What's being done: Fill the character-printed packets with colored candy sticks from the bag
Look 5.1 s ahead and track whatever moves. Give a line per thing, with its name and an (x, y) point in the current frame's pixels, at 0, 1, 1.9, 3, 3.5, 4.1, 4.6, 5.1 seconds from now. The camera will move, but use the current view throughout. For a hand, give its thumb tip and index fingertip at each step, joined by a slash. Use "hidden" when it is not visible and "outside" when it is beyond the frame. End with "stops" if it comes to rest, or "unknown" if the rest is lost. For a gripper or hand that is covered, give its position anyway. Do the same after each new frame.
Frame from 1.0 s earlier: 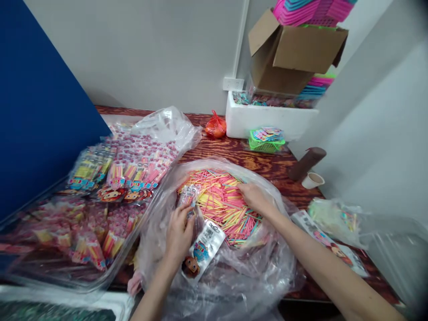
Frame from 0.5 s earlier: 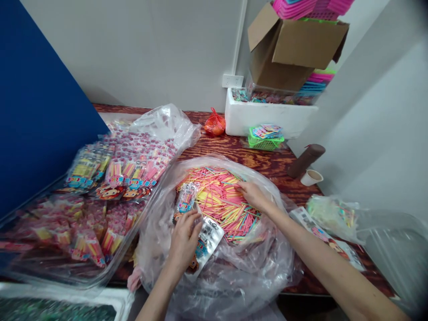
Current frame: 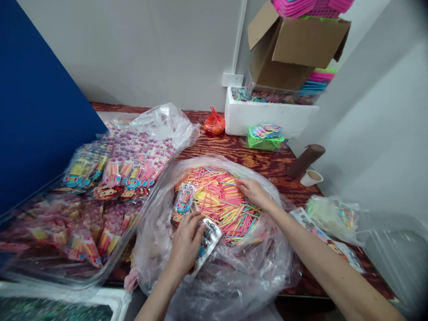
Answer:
character-printed candy packet: (207, 243) hidden (203, 247) (178, 248) (194, 248) stops
small bunch of pink candy sticks: hidden (233, 241) (229, 246) (223, 249) (216, 219) (203, 208) stops
left hand: (203, 225)/(206, 219) (218, 238)/(218, 219) (197, 237)/(198, 247) (177, 234)/(179, 235) (189, 237)/(195, 234) (191, 236)/(198, 233) (191, 240)/(200, 231) (191, 237)/(200, 230)

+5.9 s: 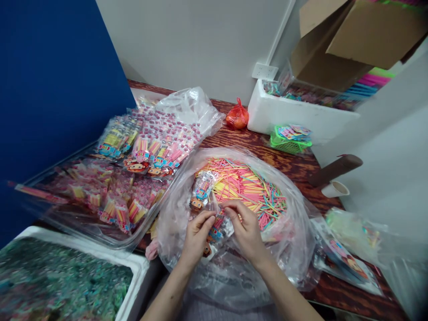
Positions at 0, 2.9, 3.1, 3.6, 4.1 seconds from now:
character-printed candy packet: (215, 232) (206, 190) stops
small bunch of pink candy sticks: hidden hidden (256, 178) (224, 220) hidden
left hand: (214, 218)/(218, 214) (220, 225)/(222, 224) (223, 225)/(225, 223) (217, 234)/(212, 211) (230, 239)/(228, 214)

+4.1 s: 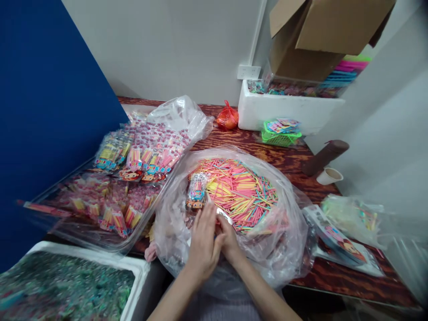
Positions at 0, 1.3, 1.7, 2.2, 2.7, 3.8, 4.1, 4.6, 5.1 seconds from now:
character-printed candy packet: (212, 232) (212, 232) (212, 233) (202, 225) (198, 231) (213, 230) (214, 229) (217, 228) (218, 228)
small bunch of pink candy sticks: hidden (227, 217) (232, 218) (233, 221) (231, 221) (228, 201) (222, 205) (221, 216) hidden
left hand: (220, 233)/(215, 210) (210, 221)/(207, 228) (205, 221)/(208, 213) (201, 210)/(201, 220) (198, 213)/(200, 219) (213, 219)/(215, 228) (210, 218)/(215, 216) (215, 219)/(221, 218) (214, 220)/(219, 219)
right hand: (213, 223)/(208, 224) (221, 218)/(216, 219) (227, 220)/(222, 222) (227, 222)/(221, 224) (225, 222)/(219, 224) (225, 202)/(221, 205) (222, 206)/(218, 200) (231, 204)/(229, 205) (236, 198)/(243, 186)

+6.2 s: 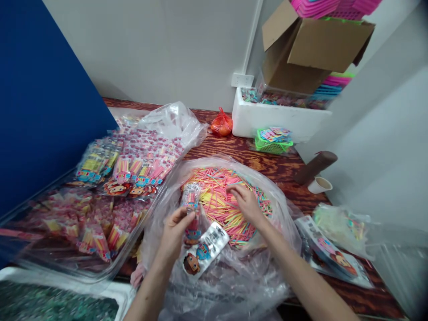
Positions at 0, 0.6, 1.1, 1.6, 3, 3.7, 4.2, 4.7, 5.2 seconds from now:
character-printed candy packet: (193, 223) (190, 203) (189, 206) (189, 206) (189, 206) (189, 206) (189, 206) (189, 206) hidden
character-printed candy packet: (205, 251) (205, 251) (205, 251) (205, 251) (205, 251) (208, 249) (206, 251) (204, 251) (187, 212)
small bunch of yellow and pink candy sticks: hidden hidden (232, 194) hidden (222, 244) (237, 222) (215, 220) (205, 235) hidden
left hand: (195, 214)/(193, 217) (188, 200)/(186, 194) (195, 214)/(196, 205) (211, 244)/(212, 223) (199, 239)/(203, 229) (196, 241)/(201, 235) (199, 239)/(204, 239) (197, 233)/(201, 230) (183, 209)/(183, 205)
right hand: (231, 193)/(224, 192) (235, 182)/(232, 183) (229, 198)/(226, 200) (210, 237)/(205, 237) (218, 247)/(211, 249) (239, 216)/(237, 214) (215, 217)/(211, 217) (210, 222)/(205, 228) (234, 194)/(228, 194)

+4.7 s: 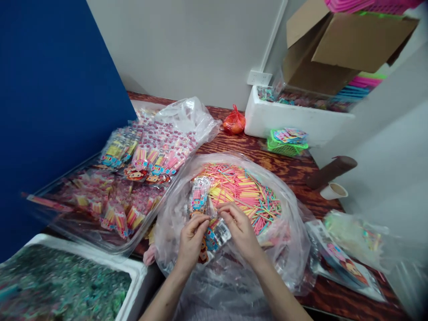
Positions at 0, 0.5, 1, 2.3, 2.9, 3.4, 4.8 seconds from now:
character-printed candy packet: (214, 238) (199, 201) (199, 195) (199, 199) stops
small bunch of colored candy sticks: hidden hidden hidden (221, 220) (235, 226) (251, 230) (242, 225)
left hand: (207, 222)/(211, 220) (194, 198)/(194, 195) (194, 197)/(193, 190) (213, 233)/(213, 214) (211, 229)/(214, 228) (224, 209)/(227, 210) (212, 225)/(215, 225)
right hand: (222, 212)/(216, 217) (244, 190)/(238, 189) (246, 186)/(242, 187) (218, 222)/(216, 224) (231, 227)/(227, 228) (247, 230)/(241, 232) (240, 225)/(235, 226)

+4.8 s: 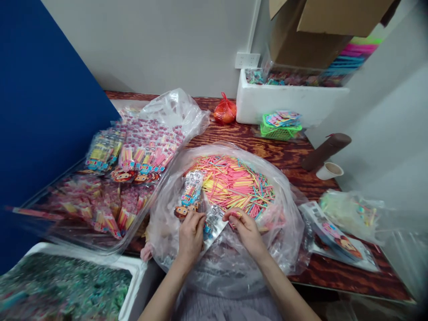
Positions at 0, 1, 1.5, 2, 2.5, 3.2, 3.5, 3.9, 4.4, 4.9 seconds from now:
character-printed candy packet: (210, 229) (208, 229) (207, 231) (195, 232) (187, 214) (186, 191) stops
small bunch of colored candy sticks: (233, 215) (225, 199) (217, 206) (202, 220) hidden hidden hidden hidden hidden hidden
left hand: (204, 217)/(209, 217) (208, 218)/(210, 229) (206, 218)/(212, 222) (201, 218)/(206, 214) (188, 201)/(191, 201) (186, 200)/(186, 191) (192, 204)/(194, 194) (207, 206)/(210, 198) (213, 209)/(217, 201) (221, 231)/(223, 209)
right hand: (231, 215)/(226, 217) (227, 195)/(225, 196) (215, 205)/(212, 206) (209, 212)/(206, 215) (223, 198)/(218, 196) (245, 180)/(240, 182) (247, 178)/(243, 181) (244, 183)/(241, 186) (250, 182)/(248, 186) (213, 219)/(209, 217)

